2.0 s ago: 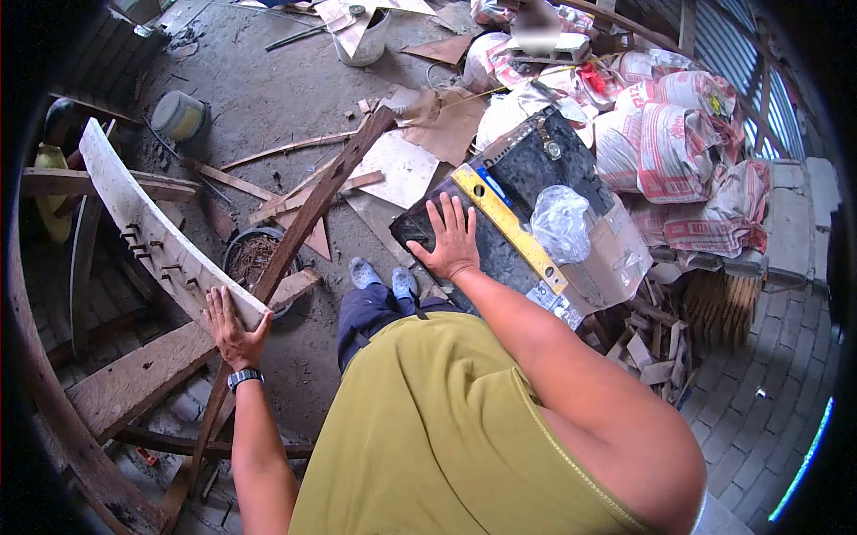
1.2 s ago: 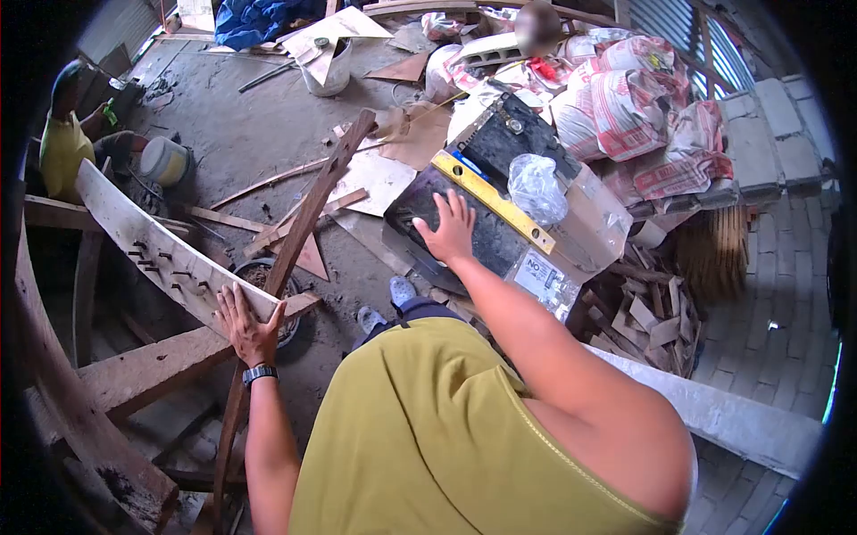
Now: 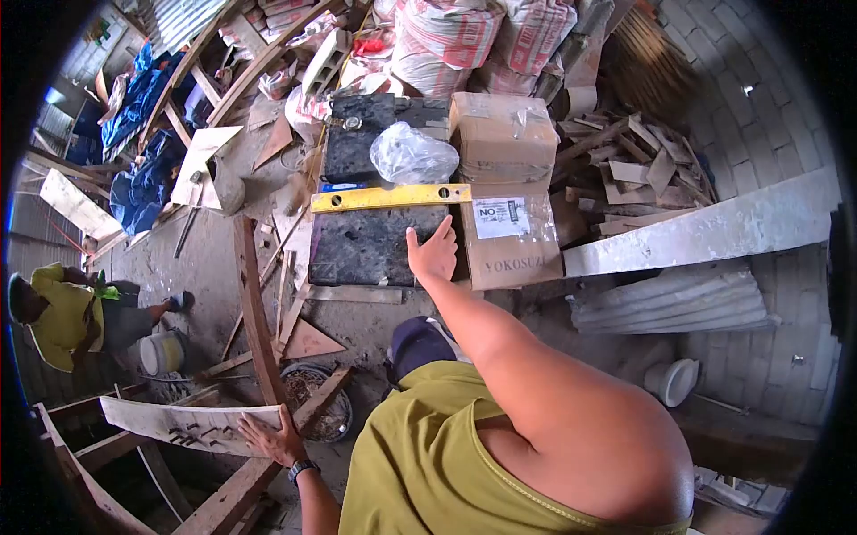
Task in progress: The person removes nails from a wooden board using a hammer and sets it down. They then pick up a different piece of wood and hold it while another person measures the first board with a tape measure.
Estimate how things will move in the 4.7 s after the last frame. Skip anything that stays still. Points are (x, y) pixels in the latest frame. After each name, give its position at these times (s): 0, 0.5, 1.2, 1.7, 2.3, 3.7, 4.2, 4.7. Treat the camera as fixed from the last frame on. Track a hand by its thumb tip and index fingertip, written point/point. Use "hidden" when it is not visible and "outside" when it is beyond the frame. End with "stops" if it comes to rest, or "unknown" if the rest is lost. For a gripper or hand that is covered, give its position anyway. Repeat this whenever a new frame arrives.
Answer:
right hand: (412, 232)/(453, 218) (412, 232)/(453, 217) (411, 232)/(453, 217) (410, 231)/(453, 217) (410, 231)/(452, 217) (400, 243)/(423, 204) (368, 288)/(345, 245) (369, 287)/(345, 244)

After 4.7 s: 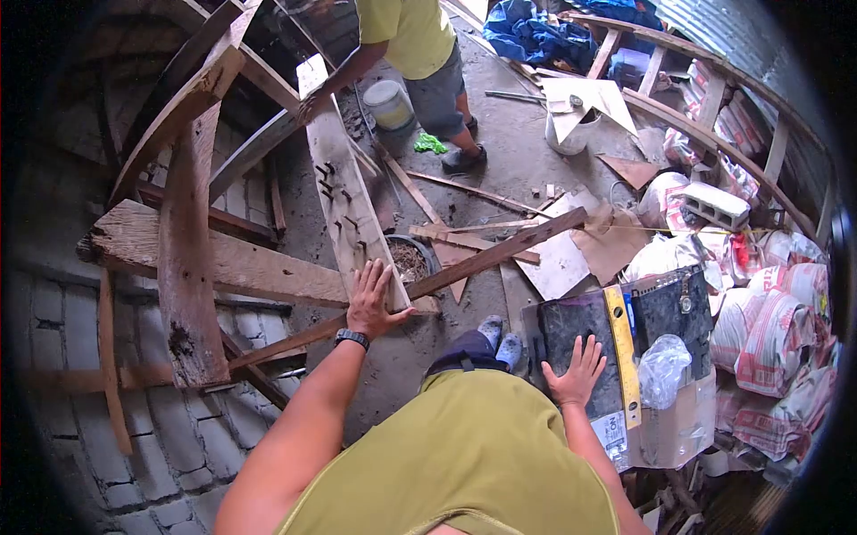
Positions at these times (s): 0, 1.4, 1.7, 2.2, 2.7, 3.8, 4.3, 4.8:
left hand: (411, 310)/(388, 265) (412, 310)/(388, 266) (412, 310)/(387, 266) (412, 308)/(390, 263) (429, 290)/(416, 283) (426, 284)/(411, 282) stops
right hand: (546, 364)/(583, 336) (563, 361)/(601, 349) (587, 385)/(616, 393) (596, 391)/(619, 415) (613, 389)/(601, 418) (614, 389)/(596, 419) (614, 391)/(610, 405) (613, 388)/(612, 402)

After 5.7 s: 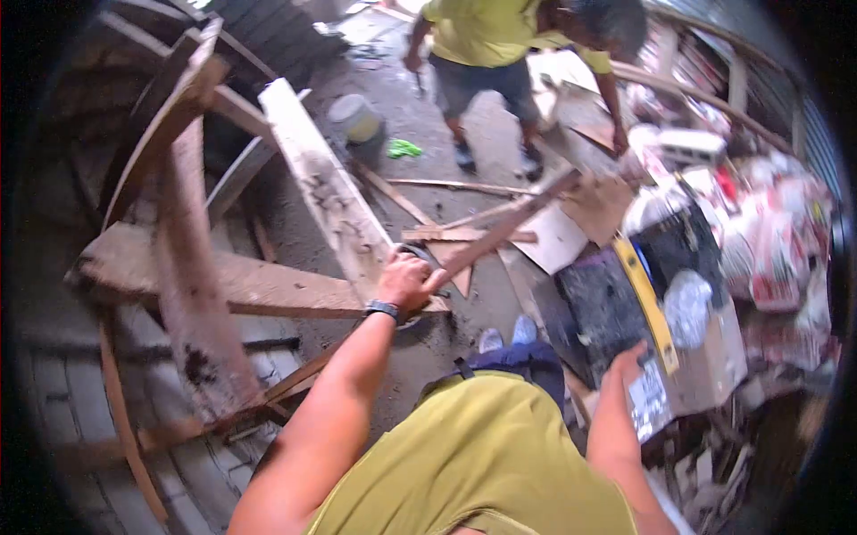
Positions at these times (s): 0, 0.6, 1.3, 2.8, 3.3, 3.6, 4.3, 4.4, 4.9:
left hand: (441, 274)/(428, 274) (442, 271)/(422, 280) (442, 270)/(424, 278) (440, 273)/(426, 272) (442, 270)/(423, 280) (442, 271)/(423, 279) (447, 271)/(425, 277) (456, 266)/(438, 269) outside

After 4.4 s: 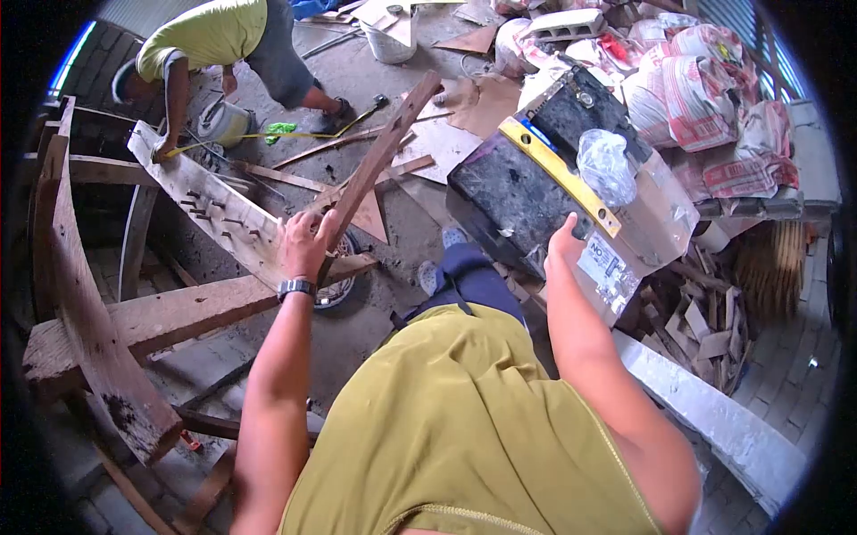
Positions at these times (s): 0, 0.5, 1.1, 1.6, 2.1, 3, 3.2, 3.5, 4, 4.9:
right hand: (573, 214)/(586, 244) (573, 216)/(587, 236) (569, 214)/(585, 238) (570, 212)/(592, 231) (567, 216)/(585, 235) (505, 210)/(510, 175) stops

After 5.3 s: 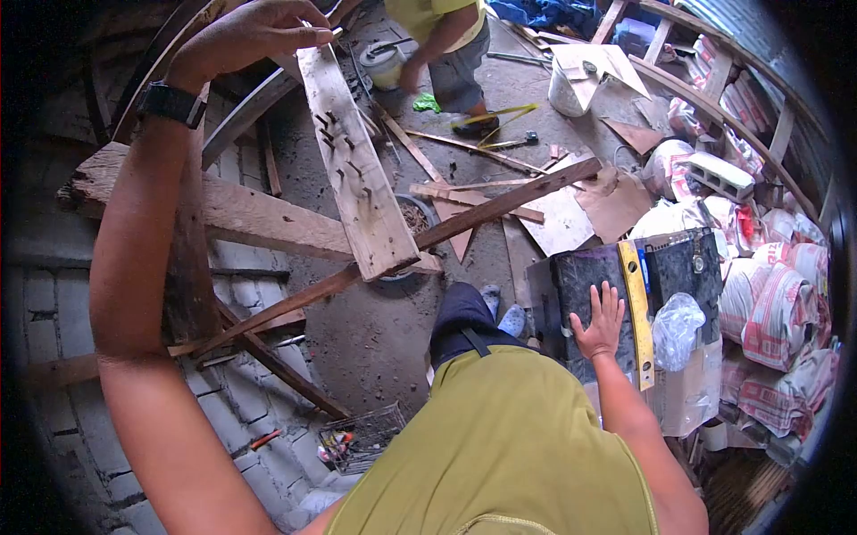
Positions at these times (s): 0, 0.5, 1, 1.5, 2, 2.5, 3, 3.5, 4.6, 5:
left hand: (317, 37)/(325, 36) (314, 34)/(319, 32) (308, 37)/(316, 29) (302, 34)/(302, 27) (315, 35)/(316, 27) (314, 29)/(317, 22) (311, 28)/(311, 22) (278, 31)/(285, 27) (312, 32)/(316, 26) (324, 29)/(329, 19)

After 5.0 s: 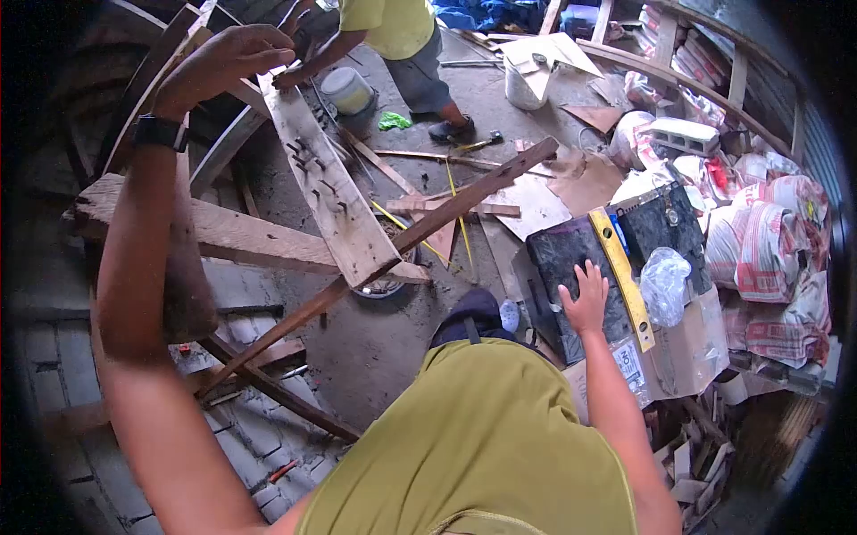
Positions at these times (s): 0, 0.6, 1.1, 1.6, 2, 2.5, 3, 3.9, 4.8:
left hand: (281, 58)/(285, 50) (195, 282)/(195, 226) (149, 334)/(177, 294) (210, 280)/(246, 234) (202, 268)/(239, 226) (211, 256)/(250, 214) (205, 262)/(240, 222) (167, 316)/(187, 275) (156, 342)/(171, 312)
right hand: (561, 290)/(577, 265) (583, 311)/(621, 309) (553, 310)/(597, 296) (579, 315)/(611, 315) stops

